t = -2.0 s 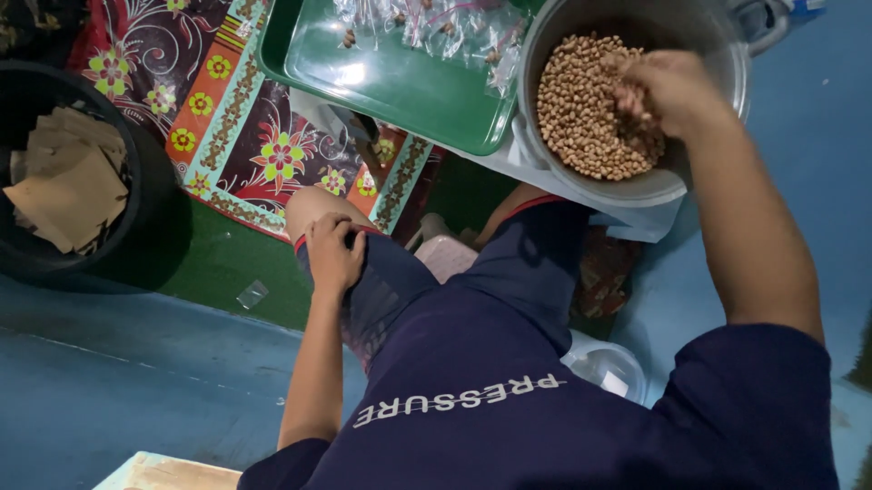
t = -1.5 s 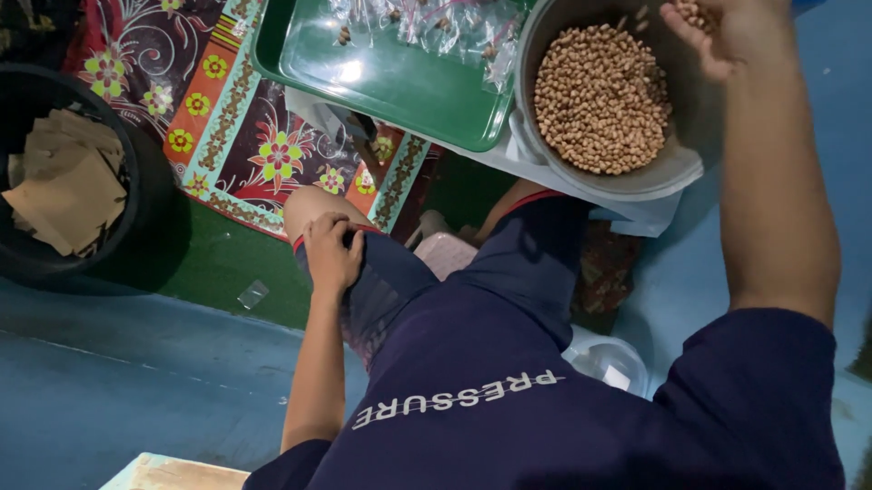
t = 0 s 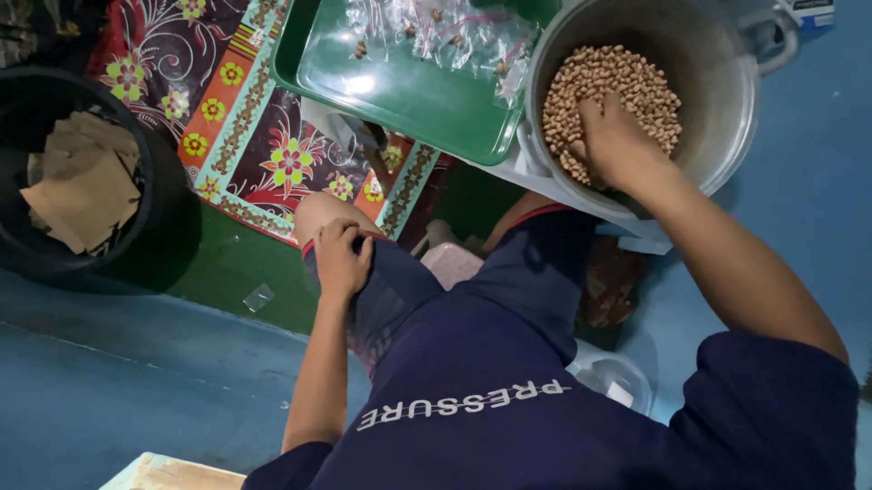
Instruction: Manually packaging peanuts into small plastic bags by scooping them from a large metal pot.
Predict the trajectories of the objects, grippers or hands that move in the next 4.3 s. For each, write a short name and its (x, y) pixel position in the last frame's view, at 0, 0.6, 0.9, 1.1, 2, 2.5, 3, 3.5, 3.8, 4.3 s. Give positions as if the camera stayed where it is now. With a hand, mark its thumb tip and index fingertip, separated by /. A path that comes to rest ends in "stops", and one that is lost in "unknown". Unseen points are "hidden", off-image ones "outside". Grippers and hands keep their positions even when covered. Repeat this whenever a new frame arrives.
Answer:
handful of peanuts: hidden (654, 50) (692, 61) hidden hidden hidden hidden hidden hidden hidden
right hand: (575, 147)/(586, 114) (659, 33)/(656, 22) (677, 69)/(678, 49) (615, 171)/(643, 91) (567, 155)/(558, 88) (601, 145)/(610, 78) (581, 127)/(570, 94) (592, 129)/(596, 79) (598, 125)/(598, 111) (596, 124)/(599, 104)

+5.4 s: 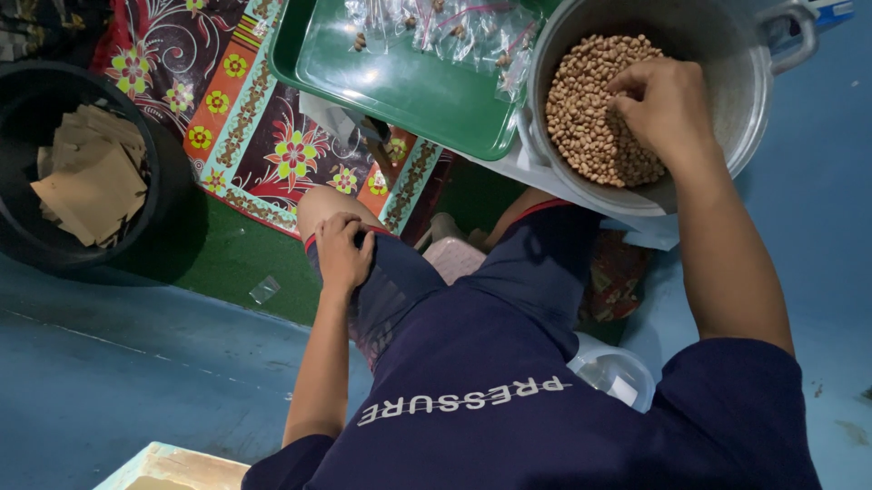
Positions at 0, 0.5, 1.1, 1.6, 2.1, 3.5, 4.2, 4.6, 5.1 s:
right hand: (619, 102)/(617, 86) (612, 102)/(617, 97) (616, 101)/(615, 92) (602, 100)/(621, 102) (619, 100)/(616, 92) (602, 117)/(613, 79) (617, 102)/(622, 92) (611, 99)/(623, 95) (600, 132)/(616, 72)

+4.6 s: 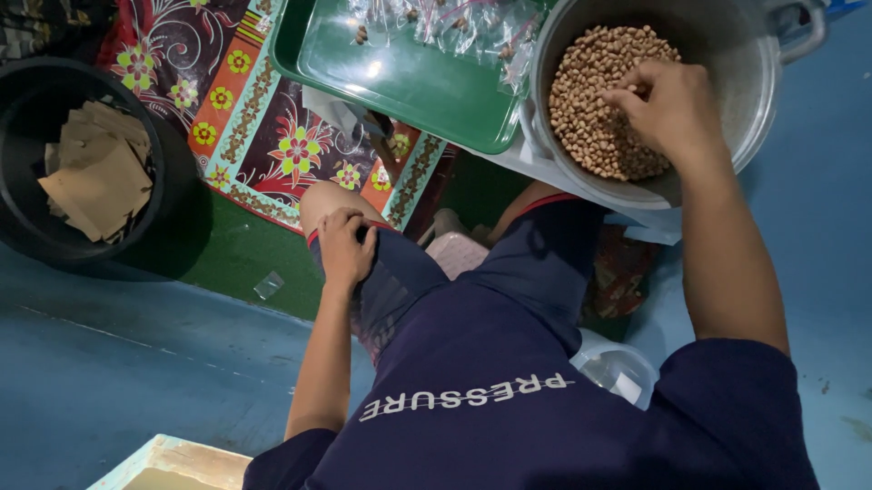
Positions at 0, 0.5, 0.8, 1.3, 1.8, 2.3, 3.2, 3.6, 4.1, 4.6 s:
handful of peanuts: hidden hidden hidden hidden hidden (700, 60) (713, 66) (709, 71) (730, 59) (757, 44)
right hand: (614, 97)/(625, 93) (603, 130)/(618, 69) (597, 151)/(612, 90) (617, 106)/(616, 102) (677, 32)/(664, 83) (717, 16)/(699, 41) (749, 24)/(730, 31) (741, 27)/(728, 60) (795, 12)/(769, 82) (796, 2)/(770, 31)

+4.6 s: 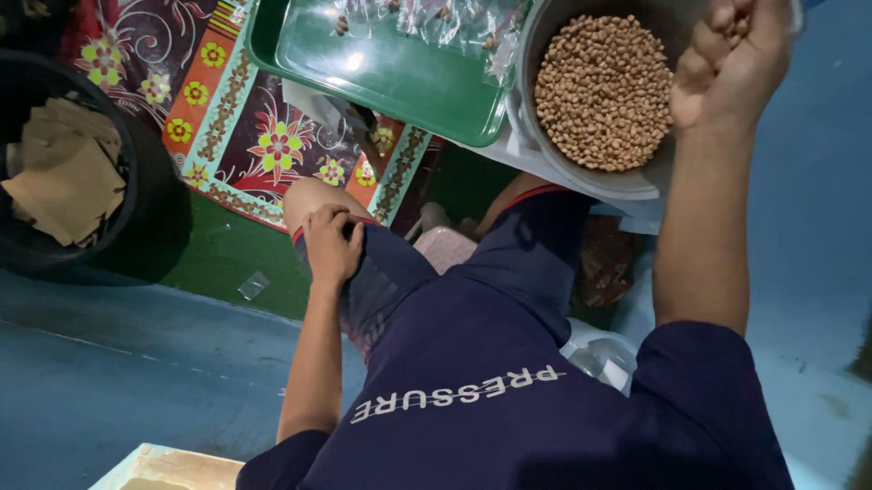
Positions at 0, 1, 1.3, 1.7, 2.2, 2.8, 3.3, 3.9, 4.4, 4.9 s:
handful of peanuts: hidden hidden hidden hidden hidden (675, 65) (686, 70) (706, 61) (689, 71) (771, 27)
right hand: outside/(749, 14) outside/(786, 9) outside (560, 124)/(611, 58) (588, 114)/(600, 85) (738, 7)/(705, 24) outside/(716, 40) outside/(730, 35) (735, 8)/(727, 31) outside/(767, 54)

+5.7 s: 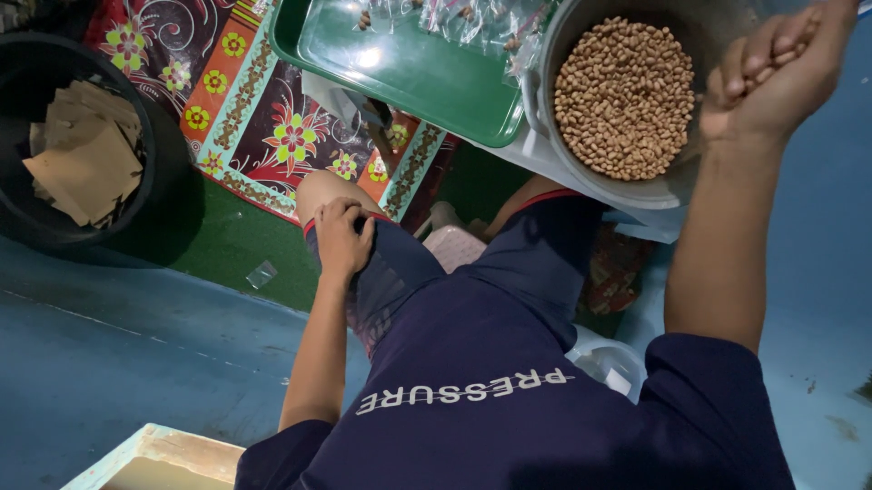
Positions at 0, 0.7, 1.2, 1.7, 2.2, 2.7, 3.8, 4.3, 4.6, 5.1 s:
small clear plastic zip bag: hidden hidden hidden hidden hidden hidden (429, 145) (461, 214) (467, 257) (475, 248)
handful of peanuts: (778, 59) (779, 59) (694, 70) hidden hidden hidden hidden hidden hidden hidden
left hand: (372, 220)/(365, 218) (372, 218)/(365, 217) (372, 219)/(365, 217) (371, 217)/(365, 216) (371, 217)/(365, 215) (386, 84)/(370, 88) (440, 169)/(418, 125) (467, 232)/(457, 196) (466, 252)/(468, 236) (455, 254)/(453, 246)
right hand: (858, 1)/(794, 55) (855, 7)/(792, 55) (733, 32)/(738, 8) (661, 85)/(644, 42) (644, 100)/(637, 83) (596, 297)/(575, 265) (478, 238)/(476, 187) (473, 219)/(472, 213) (481, 265)/(477, 261) (496, 245)/(496, 226)

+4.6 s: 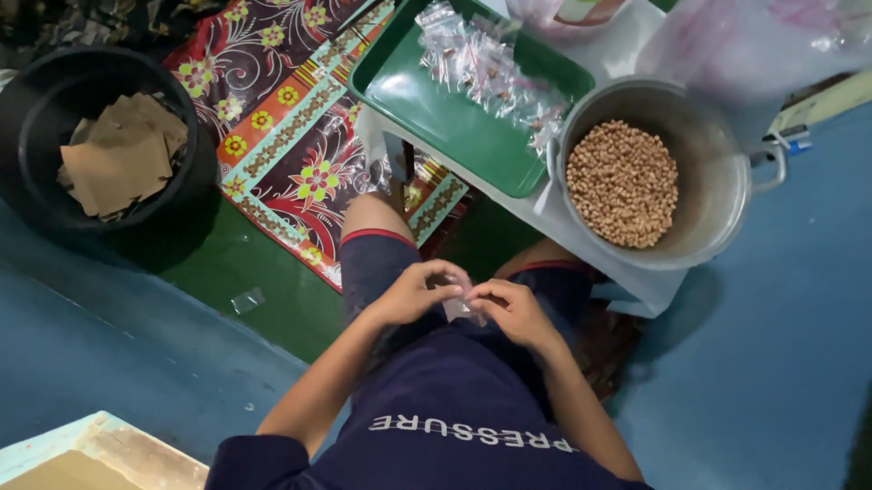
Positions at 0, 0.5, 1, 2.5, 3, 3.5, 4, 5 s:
small clear plastic zip bag: (461, 295) (467, 293) (533, 300) (574, 269) (569, 262) (534, 276) (475, 273) (460, 293)
left hand: (460, 290)/(464, 277) (448, 293)/(447, 286) (418, 136)/(407, 112) outside outside (399, 86)/(375, 50) (468, 276)/(469, 275) (459, 274)/(458, 270)
right hand: (473, 305)/(469, 300) (486, 295)/(489, 278) (546, 295)/(544, 284) (594, 250)/(569, 249) (585, 246)/(567, 245) (542, 267)/(539, 263) (498, 269)/(500, 261) (462, 281)/(464, 271)

